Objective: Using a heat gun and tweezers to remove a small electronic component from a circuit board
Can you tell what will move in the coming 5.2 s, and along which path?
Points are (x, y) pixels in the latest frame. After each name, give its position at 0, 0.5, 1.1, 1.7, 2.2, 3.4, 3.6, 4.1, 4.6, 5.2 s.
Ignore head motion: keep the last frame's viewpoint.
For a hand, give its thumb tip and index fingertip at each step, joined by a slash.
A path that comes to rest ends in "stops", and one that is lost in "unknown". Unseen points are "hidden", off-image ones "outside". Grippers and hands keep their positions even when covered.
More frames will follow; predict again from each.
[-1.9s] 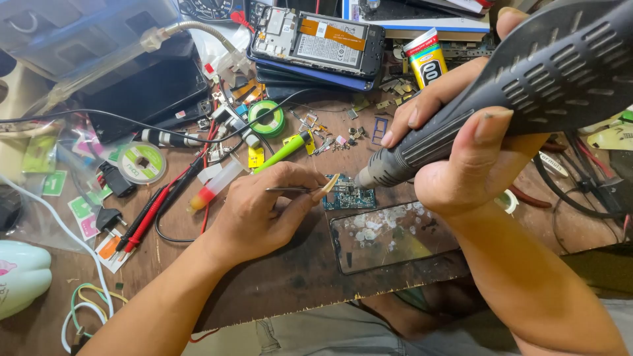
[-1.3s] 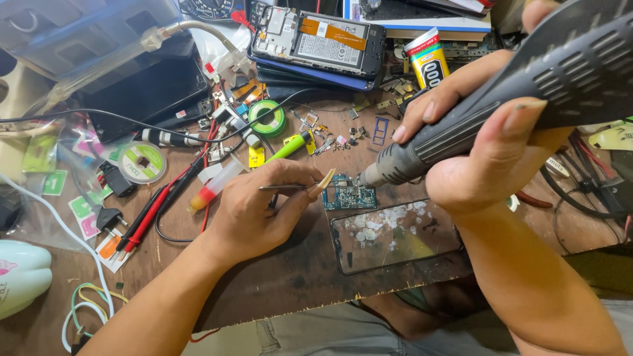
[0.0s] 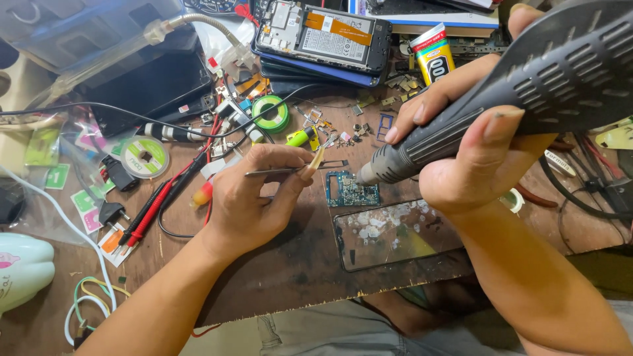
dark gray heat gun: (500, 97) (494, 97) (495, 98) (499, 97) (543, 105) (529, 106) (532, 105) (532, 105) (513, 112) (511, 112)
metal tweezers: (296, 169) (295, 169) (297, 170) (296, 168) (300, 159) (303, 171) (300, 165) (281, 136) (275, 131) (275, 132)
left hand: (307, 170)/(301, 163) (307, 170)/(301, 162) (309, 171)/(303, 163) (307, 169)/(301, 160) (312, 162)/(305, 154) (317, 172)/(309, 168) (313, 166)/(305, 158) (274, 130)/(263, 126) (267, 126)/(254, 122) (267, 127)/(251, 122)
right hand: (499, 113)/(491, 41) (500, 105)/(513, 18) (502, 112)/(514, 17) (504, 112)/(505, 22) outside/(527, 94) outside/(514, 100) outside/(516, 103) (632, 68)/(518, 98) (604, 86)/(509, 91) (600, 89)/(507, 91)

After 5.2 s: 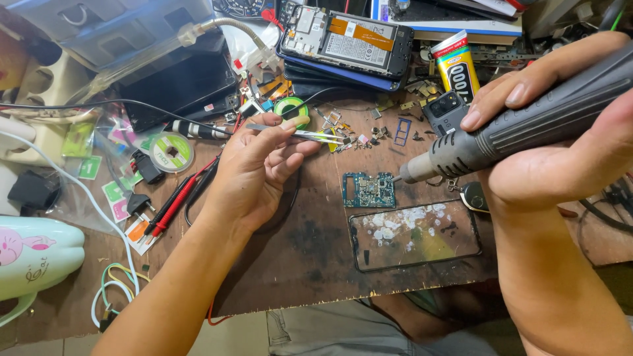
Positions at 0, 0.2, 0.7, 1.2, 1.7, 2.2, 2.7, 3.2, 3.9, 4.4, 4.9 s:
dark gray heat gun: (534, 121) (534, 121) (537, 120) (536, 121) (539, 121) (546, 125) (546, 127) (546, 127) (545, 128) (537, 127) (503, 120)
metal tweezers: (296, 133) (296, 133) (296, 133) (296, 133) (296, 138) (316, 164) (319, 164) (323, 156) (323, 155) (314, 167) (323, 187)
left hand: (289, 128)/(272, 122) (288, 128)/(271, 123) (289, 128)/(272, 123) (292, 130)/(272, 124) (308, 135)/(276, 124) (326, 170)/(306, 156) (329, 169)/(314, 160) (331, 163)/(317, 149) (333, 162)/(319, 147) (332, 169)/(310, 161) (339, 193)/(328, 178)
right hand: (625, 101)/(529, 99) (626, 100)/(531, 99) (627, 101)/(531, 102) (624, 101)/(533, 101) (629, 100)/(538, 99) outside/(554, 102) outside/(558, 101) (628, 116)/(556, 101) outside/(554, 104) (621, 112)/(540, 110) (547, 125)/(549, 38)

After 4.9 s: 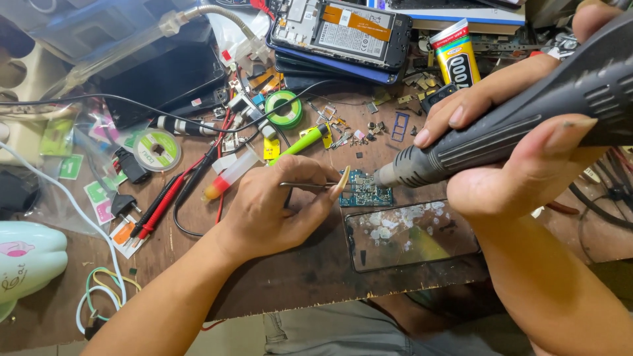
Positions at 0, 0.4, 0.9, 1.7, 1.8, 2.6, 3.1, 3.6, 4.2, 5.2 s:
dark gray heat gun: (514, 115) (500, 116) (501, 115) (513, 113) (515, 113) (505, 112) (513, 109) (511, 113) (510, 115) (519, 109)
left hand: (335, 191)/(324, 176) (340, 195)/(331, 176) (341, 196)/(332, 178) (340, 194)/(329, 176) (340, 194)/(331, 177) (339, 193)/(328, 176) (343, 195)/(333, 180) (344, 196)/(335, 179) (343, 194)/(333, 179) (346, 193)/(340, 177)
right hand: (567, 121)/(565, 24) (545, 116)/(534, 44) (548, 112)/(564, 22) (563, 96)/(589, 10) (571, 96)/(593, 8) (548, 100)/(567, 14) (555, 102)/(564, 30) (557, 110)/(559, 38) (551, 115)/(552, 41) (555, 102)/(596, 31)

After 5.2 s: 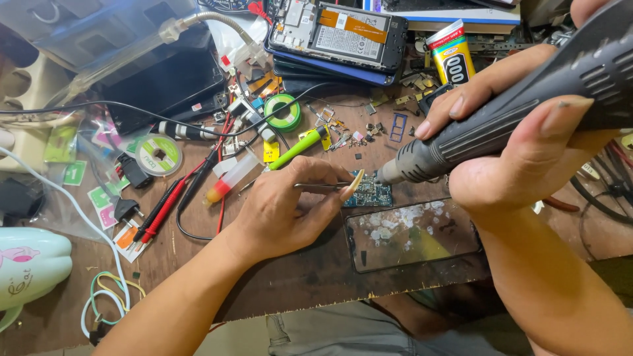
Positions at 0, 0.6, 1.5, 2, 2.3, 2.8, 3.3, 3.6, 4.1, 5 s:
dark gray heat gun: (512, 107) (508, 112) (511, 107) (510, 107) (509, 109) (501, 114) stops
metal tweezers: (328, 186) (328, 187) (329, 186) (329, 186) (329, 187) (316, 189) (320, 190) (321, 190) (326, 188) (330, 187)
right hand: (546, 99)/(586, 29) (544, 104)/(562, 30) (555, 106)/(574, 17) (556, 103)/(568, 17) (557, 102)/(567, 18) (538, 110)/(554, 19) (551, 97)/(577, 14) (543, 101)/(571, 20) (549, 98)/(575, 11) (552, 98)/(565, 15)

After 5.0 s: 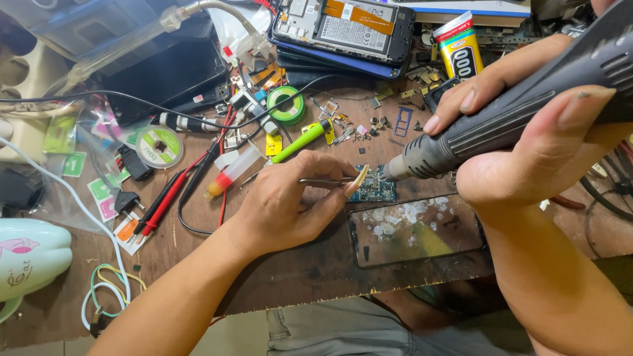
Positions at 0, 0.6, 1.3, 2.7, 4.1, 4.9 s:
dark gray heat gun: (517, 104) (518, 104) (517, 107) (516, 106) (560, 90) (554, 91)
metal tweezers: (334, 182) (335, 182) (331, 183) (321, 185) (324, 179) (327, 182)
right hand: (572, 90)/(585, 4) (574, 87)/outside (569, 95)/(586, 6) (566, 92)/(591, 14) (585, 83)/(519, 85) (588, 82)/(539, 43)

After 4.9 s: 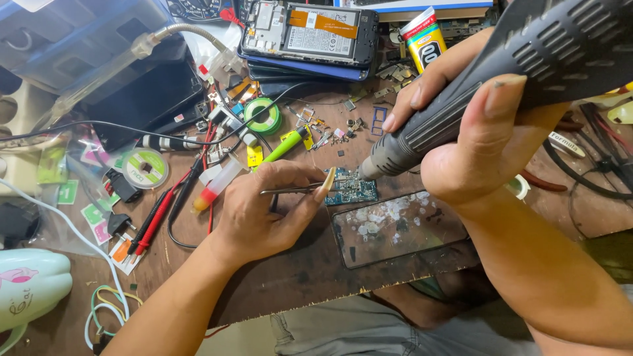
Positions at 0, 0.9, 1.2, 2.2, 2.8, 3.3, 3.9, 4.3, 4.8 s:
dark gray heat gun: (480, 88) (414, 139) (413, 137) (413, 134) (415, 133) (410, 134) (408, 134) (407, 134) (401, 138)
metal tweezers: (301, 189) (284, 187) (279, 186) (291, 189) stops
left hand: (322, 192)/(309, 174) (300, 194)/(291, 181) (296, 192)/(286, 183) (306, 195)/(297, 186) stops
right hand: (495, 81)/(469, 42) (459, 128)/(431, 111) (466, 133)/(436, 103) (461, 122)/(437, 96) (457, 115)/(433, 95) (452, 119)/(429, 98) (449, 119)/(426, 98) (449, 119)/(424, 99) (438, 117)/(418, 105)

